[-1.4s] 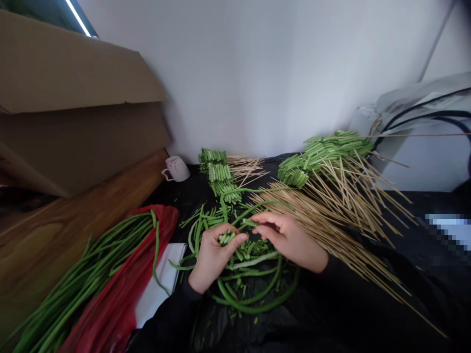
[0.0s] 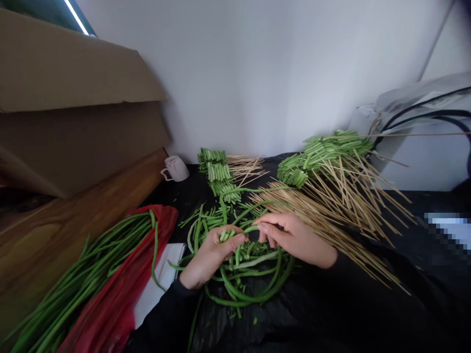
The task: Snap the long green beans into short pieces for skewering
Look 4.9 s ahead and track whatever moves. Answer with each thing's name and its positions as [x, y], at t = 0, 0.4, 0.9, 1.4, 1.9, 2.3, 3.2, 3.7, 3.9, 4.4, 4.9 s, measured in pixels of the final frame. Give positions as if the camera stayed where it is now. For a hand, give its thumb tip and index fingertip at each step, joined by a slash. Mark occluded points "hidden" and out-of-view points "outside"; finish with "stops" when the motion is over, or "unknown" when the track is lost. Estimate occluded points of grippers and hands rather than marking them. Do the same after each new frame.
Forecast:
long looped green bean: [266, 295] [251, 321] [253, 320] [253, 320] [254, 330] [252, 328] [268, 295] [270, 293] [269, 294] [265, 296] [265, 301]
handful of short bean pieces: [227, 235] [220, 230] [204, 225] [215, 228] [223, 238] [230, 244] [219, 235] [231, 243] [236, 250] [225, 235] [219, 228]
left hand: [247, 235]/[246, 240] [240, 225]/[237, 229] [214, 212]/[215, 218] [236, 225]/[234, 222] [240, 231]/[239, 234] [249, 239]/[248, 242] [241, 230]/[239, 231] [253, 248]/[251, 252] [259, 262]/[256, 261] [246, 236]/[240, 236] [239, 226]/[234, 230]
right hand: [259, 227]/[255, 235] [250, 239]/[254, 242] [251, 238]/[256, 242] [251, 238]/[256, 241] [249, 241]/[252, 248] [255, 224]/[259, 231] [261, 227]/[257, 229] [260, 240]/[259, 244] [258, 244]/[256, 246] [258, 231]/[259, 241] [249, 239]/[252, 248]

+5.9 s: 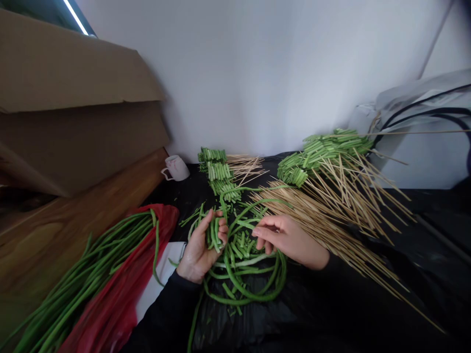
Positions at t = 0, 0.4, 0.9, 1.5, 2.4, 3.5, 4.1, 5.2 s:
long looped green bean: [263, 298] [265, 300] [263, 321] [275, 264] [271, 283] [259, 298] [260, 292] [270, 241]
handful of short bean pieces: [214, 233] [214, 229] [220, 233] [215, 231] [222, 238] [214, 228] [215, 238] [223, 227]
left hand: [216, 212]/[220, 216] [237, 225]/[234, 226] [241, 229]/[238, 232] [237, 229]/[237, 230] [243, 240]/[241, 249] [232, 220]/[229, 225] [223, 217]/[221, 224] [232, 223]/[232, 206]
right hand: [253, 230]/[256, 241] [250, 234]/[254, 245] [246, 240]/[246, 253] [302, 180]/[288, 186] [261, 233]/[263, 235] [249, 238]/[249, 254] [259, 224]/[257, 239] [263, 225]/[256, 225]

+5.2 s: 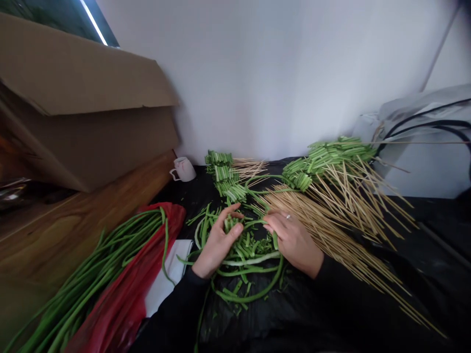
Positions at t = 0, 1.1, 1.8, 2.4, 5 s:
long curved green bean: hidden [270, 193] [274, 192] [259, 194] [259, 194]
left hand: [240, 222]/[239, 207] [238, 224]/[240, 216] [242, 191]/[243, 192] [251, 184]/[248, 181] unknown
right hand: [269, 226]/[262, 225] [273, 225]/[267, 219] [274, 228]/[272, 231] [275, 229]/[268, 225] [276, 234]/[268, 232]

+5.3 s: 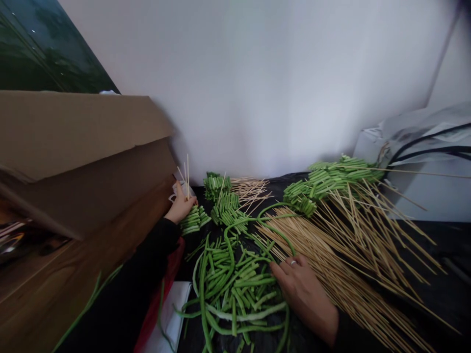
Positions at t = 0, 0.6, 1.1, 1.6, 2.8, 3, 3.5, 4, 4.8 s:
small bunch of bean skewers: hidden [209, 218] [206, 162] [226, 173] [220, 174] [220, 174] [220, 174] hidden hidden
fanned bunch of bean skewers: hidden hidden hidden hidden [235, 214] [235, 205] [229, 205] [222, 201] [232, 209]
right hand: [282, 275]/[273, 274] [281, 274]/[274, 275] [283, 274]/[272, 271] [279, 275]/[269, 264] [280, 274]/[271, 270] [279, 275]/[271, 269] [280, 274]/[273, 273] stops

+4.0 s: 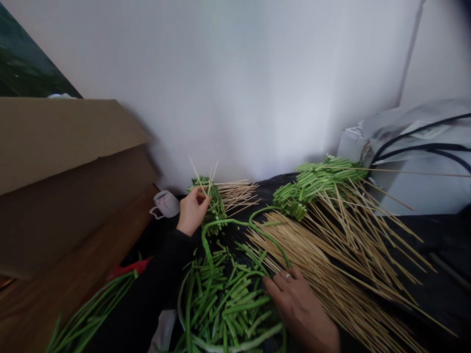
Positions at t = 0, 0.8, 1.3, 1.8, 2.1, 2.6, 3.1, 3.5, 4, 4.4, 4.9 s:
fanned bunch of bean skewers: [208, 214] [219, 222] [227, 230] [242, 229] [248, 232] [211, 219] [186, 203] [186, 169] [195, 176] [201, 181] [201, 181]
left hand: [210, 198]/[208, 191] [223, 211]/[225, 213] [229, 219]/[235, 212] [254, 224]/[255, 222] [261, 226]/[261, 224] [214, 197]/[214, 205] [179, 174]/[185, 188] [213, 166]/[210, 169] unknown

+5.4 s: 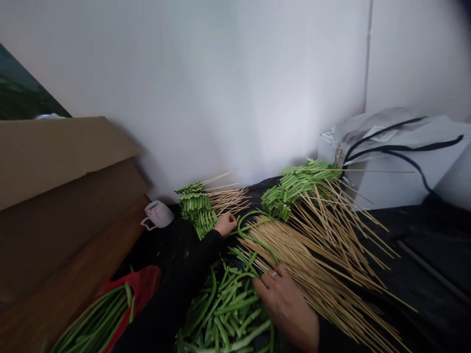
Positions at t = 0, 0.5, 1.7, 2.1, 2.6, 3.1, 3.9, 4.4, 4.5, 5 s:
long curved green bean: [249, 238] [249, 238] [235, 240] [260, 224] [259, 242] [262, 243] [254, 244] [254, 239] stops
left hand: [239, 219]/[237, 216] [228, 271]/[227, 270] [237, 295]/[231, 299] [235, 291]/[232, 293] [225, 284]/[225, 283] [195, 269]/[204, 272] [239, 300]/[236, 304] [243, 311]/[240, 308] [244, 313]/[240, 311] [249, 317]/[245, 312]
right hand: [263, 289]/[258, 290] [257, 286]/[253, 282] [248, 280]/[235, 267] [252, 283]/[245, 274] [243, 299]/[242, 291] [246, 298]/[245, 294] [242, 319]/[236, 314] [247, 304]/[243, 299] [250, 296]/[246, 292] [253, 290]/[247, 283]

